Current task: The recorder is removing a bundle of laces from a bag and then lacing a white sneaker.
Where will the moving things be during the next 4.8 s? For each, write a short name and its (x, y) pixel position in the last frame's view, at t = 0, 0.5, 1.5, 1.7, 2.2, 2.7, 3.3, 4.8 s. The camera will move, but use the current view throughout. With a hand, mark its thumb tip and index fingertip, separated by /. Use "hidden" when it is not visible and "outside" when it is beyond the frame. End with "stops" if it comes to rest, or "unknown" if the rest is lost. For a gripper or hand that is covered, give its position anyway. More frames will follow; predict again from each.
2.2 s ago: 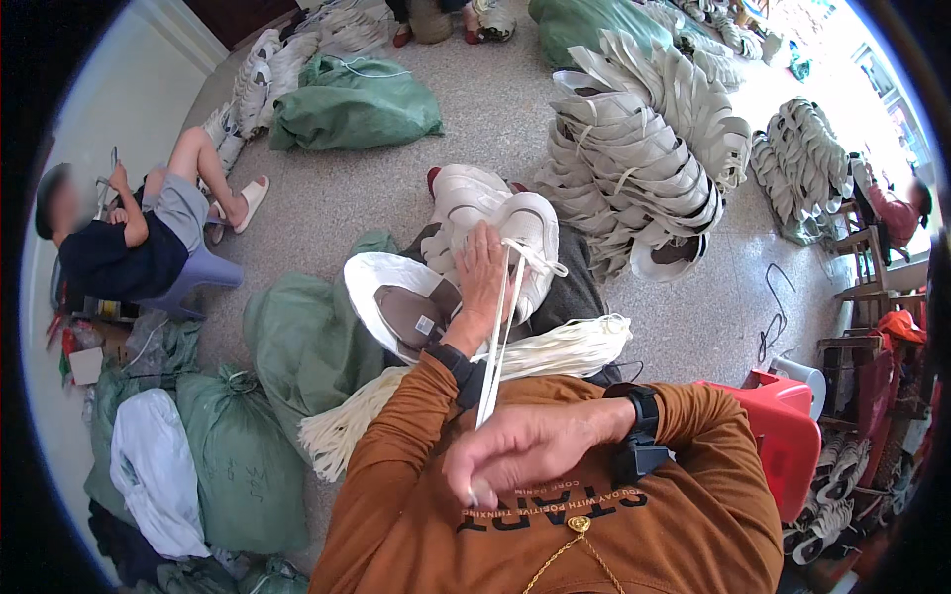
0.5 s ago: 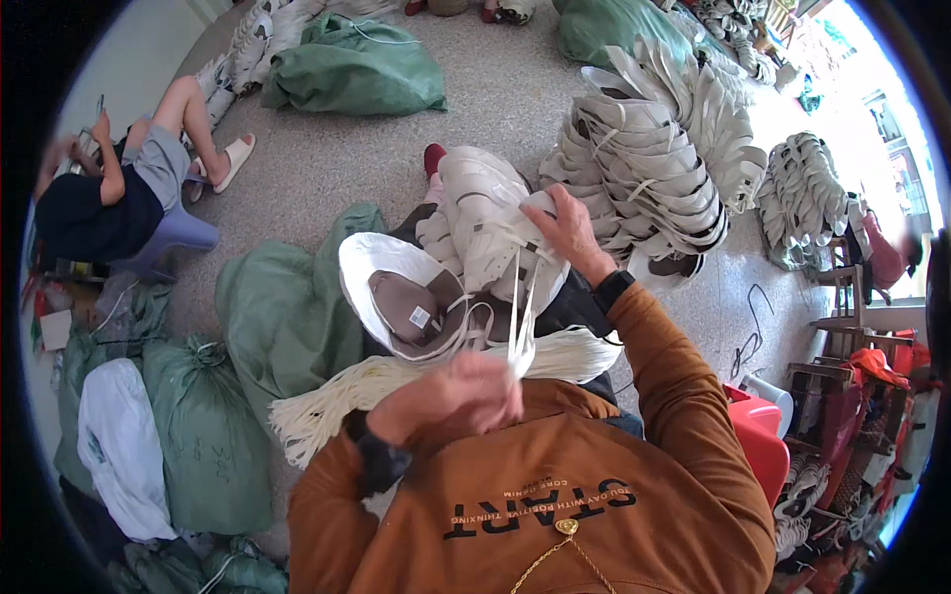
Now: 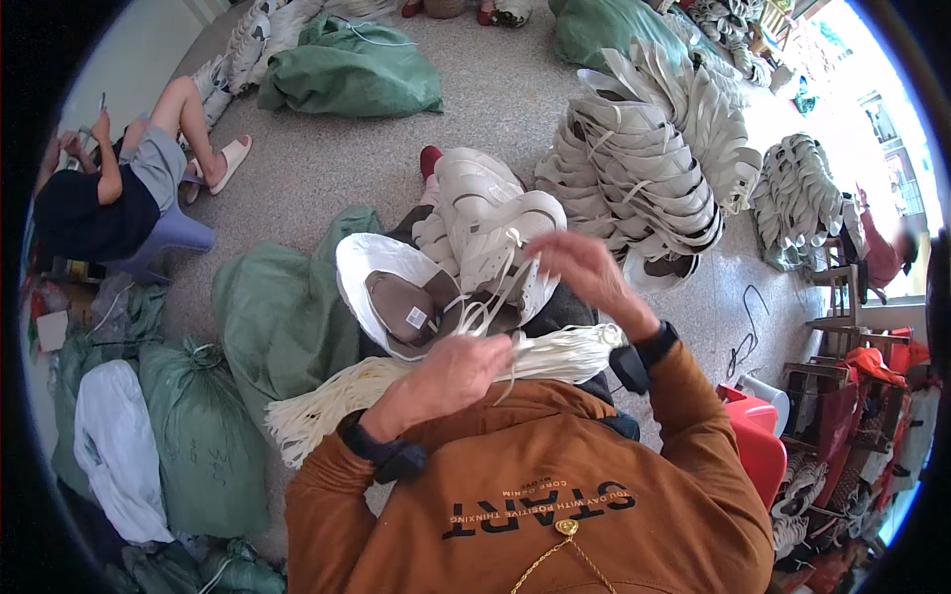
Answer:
white sneaker upper: (517, 249) (517, 249) (515, 247) (515, 244) (523, 247) (532, 246) (555, 249) (513, 243)
white shoelace: (498, 297) (543, 316) (517, 289) (507, 299) (502, 309) (518, 288) (510, 293) (514, 270)
left hand: (515, 359)/(506, 366) (531, 346)/(518, 344) (521, 312)/(520, 338) (491, 338)/(496, 365) (486, 367)/(493, 391) (511, 345)/(525, 369) (502, 354)/(516, 372) (519, 284)/(509, 283)
right hand: (541, 268)/(530, 245) (607, 286)/(596, 282) (542, 199)/(551, 205) (530, 185)/(539, 194) (553, 190)/(560, 190) (523, 307)/(542, 271) (565, 304)/(555, 297) (513, 293)/(505, 294)

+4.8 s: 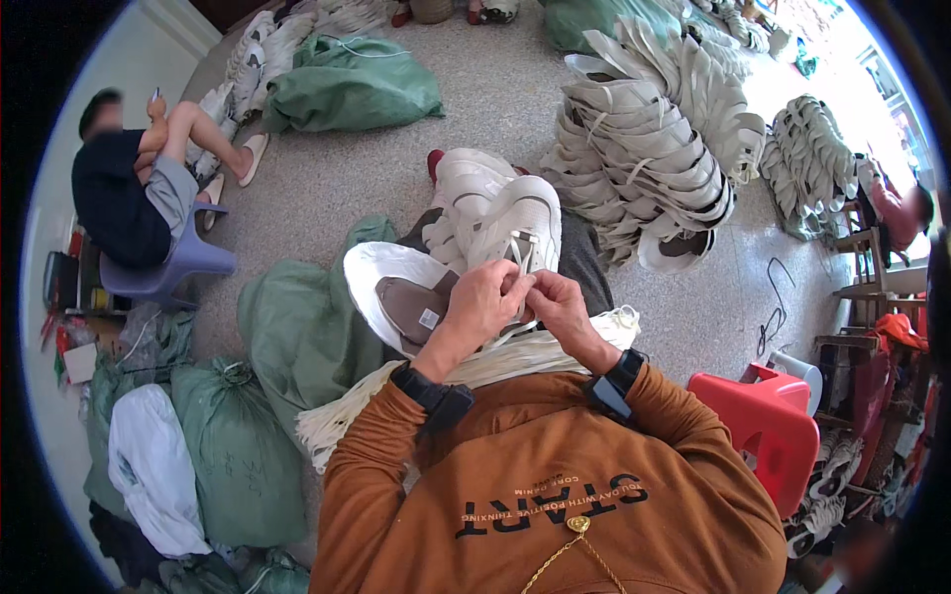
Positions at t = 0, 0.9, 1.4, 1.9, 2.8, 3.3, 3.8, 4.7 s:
white shoelace: (522, 264) (555, 261) (541, 255) (509, 249) (505, 244) (516, 244) (499, 253) (521, 248)
left hand: (526, 278)/(516, 278) (474, 249)/(466, 261) (386, 238)/(377, 244) (527, 276)/(522, 259) (537, 270)/(535, 249) (533, 259)/(544, 250) (443, 276)/(451, 271) (514, 273)/(512, 257)
right hand: (522, 287)/(515, 289) (654, 269)/(651, 293) (761, 316)/(754, 322) (657, 264)/(650, 262) (543, 249)/(551, 246) (538, 255)/(549, 247) (544, 258)/(551, 244) (536, 265)/(545, 259)

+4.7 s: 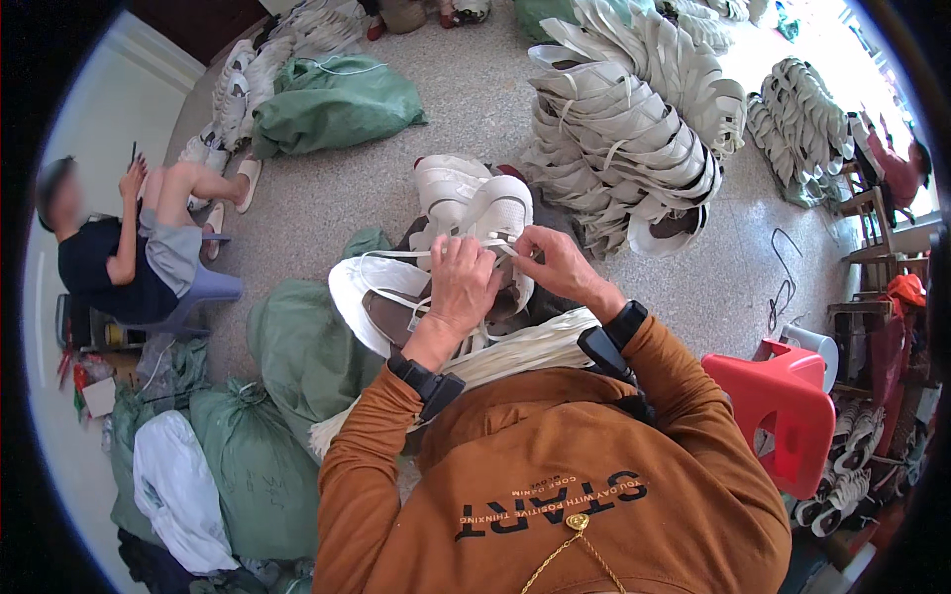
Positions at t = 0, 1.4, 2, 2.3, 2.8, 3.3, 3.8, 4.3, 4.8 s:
white shoelace: (501, 247) (509, 257) (498, 254) (490, 280) (504, 286) (498, 263) (518, 244) stops
left hand: (496, 273)/(492, 257) (503, 256)/(506, 248) (493, 265)/(486, 267) (444, 375)/(442, 375) (467, 355)/(459, 337) (474, 273)/(482, 253) (453, 273)/(460, 264) (471, 233)/(470, 231) (487, 245)/(486, 238)
right hand: (517, 262)/(526, 255) (517, 262)/(522, 275) (513, 272)/(524, 264) (517, 262)/(523, 253) (521, 267)/(526, 249) (505, 254)/(501, 236) (630, 212)/(619, 213) (624, 240)/(620, 238) (542, 263)/(537, 254)

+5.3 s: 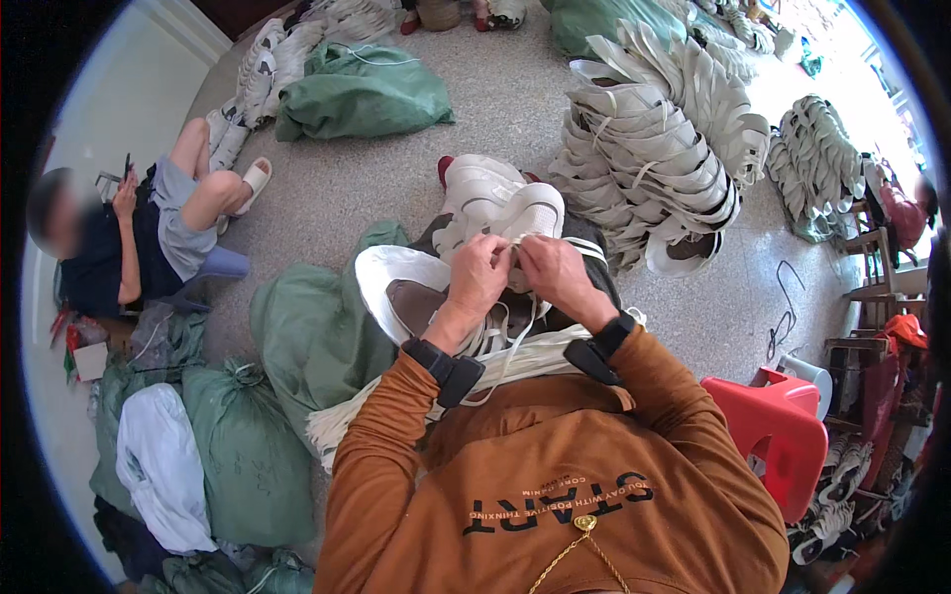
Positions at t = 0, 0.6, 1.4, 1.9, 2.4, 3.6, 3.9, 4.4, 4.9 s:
white shoelace: (516, 249) (549, 273) (533, 255) (533, 258) (545, 259) (530, 256) (527, 257) (530, 259) (510, 294)
left hand: (504, 248)/(502, 246) (507, 250)/(507, 235) (518, 238)/(522, 228) (511, 254)/(511, 239) (520, 270)/(516, 257) (540, 347)/(541, 313) (536, 301)/(534, 287) (526, 278)/(527, 278) (501, 270)/(503, 259)
right hand: (521, 259)/(530, 262) (661, 311)/(664, 311) (551, 260)/(558, 268) (556, 275)/(564, 283) (593, 270)/(586, 288) (556, 257)/(555, 248) (552, 260)/(556, 258) (567, 272)/(572, 278) (514, 349)/(520, 347)

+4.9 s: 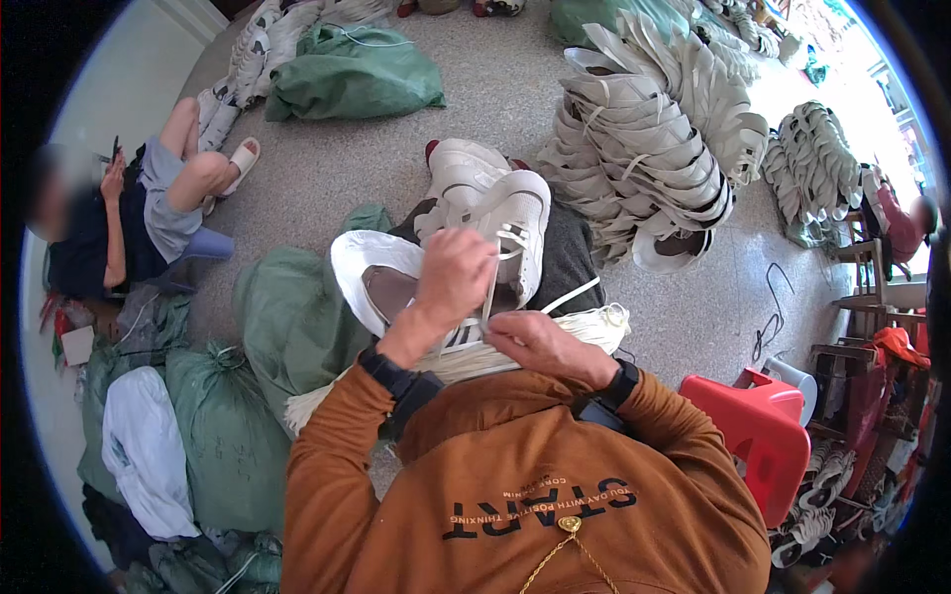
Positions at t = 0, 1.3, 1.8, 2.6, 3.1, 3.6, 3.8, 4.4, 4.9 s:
white shoelace: (493, 282) (531, 249) (516, 247) (511, 243) (453, 250) (504, 250) (509, 253) (508, 248) (478, 280)
left hand: (486, 258)/(488, 246) (523, 282)/(523, 270) (526, 267)/(522, 256) (524, 261)/(527, 255) (348, 274)/(353, 263) (482, 263)/(484, 244) (503, 258)/(509, 246) (493, 254)/(495, 249) (384, 360)/(386, 353)
right hand: (495, 340)/(501, 337) (783, 282)/(773, 278) (543, 268)/(542, 273) (539, 271)/(543, 258) (530, 273)/(536, 248) (529, 277)/(532, 271) (528, 285)/(531, 279) (519, 271)/(530, 268) (524, 271)/(531, 252)

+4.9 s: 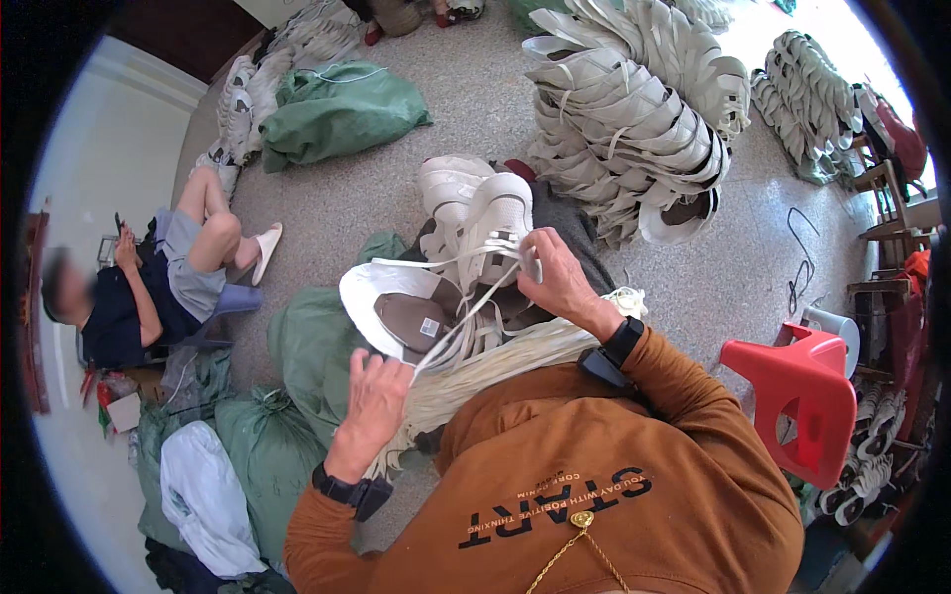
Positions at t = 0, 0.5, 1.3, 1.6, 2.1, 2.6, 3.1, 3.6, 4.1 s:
white shoelace: (483, 291) (504, 253) (518, 241) (525, 239) (521, 242) (513, 245) (498, 247) (567, 258) (503, 250)
left hand: (406, 383)/(408, 376) (489, 258)/(488, 239) (450, 266)/(454, 259) (464, 252)/(467, 249) (473, 244)/(474, 242) (485, 259)/(482, 249) (479, 258)/(475, 256) (483, 260)/(475, 249) (507, 292)/(500, 280)
right hand: (526, 273)/(529, 253) (531, 279)/(530, 254) (608, 206)/(597, 208) (646, 207)/(634, 205) (613, 239)/(611, 229) (530, 266)/(523, 257) (515, 267)/(522, 269) (695, 289)/(699, 289) (535, 249)/(534, 244)

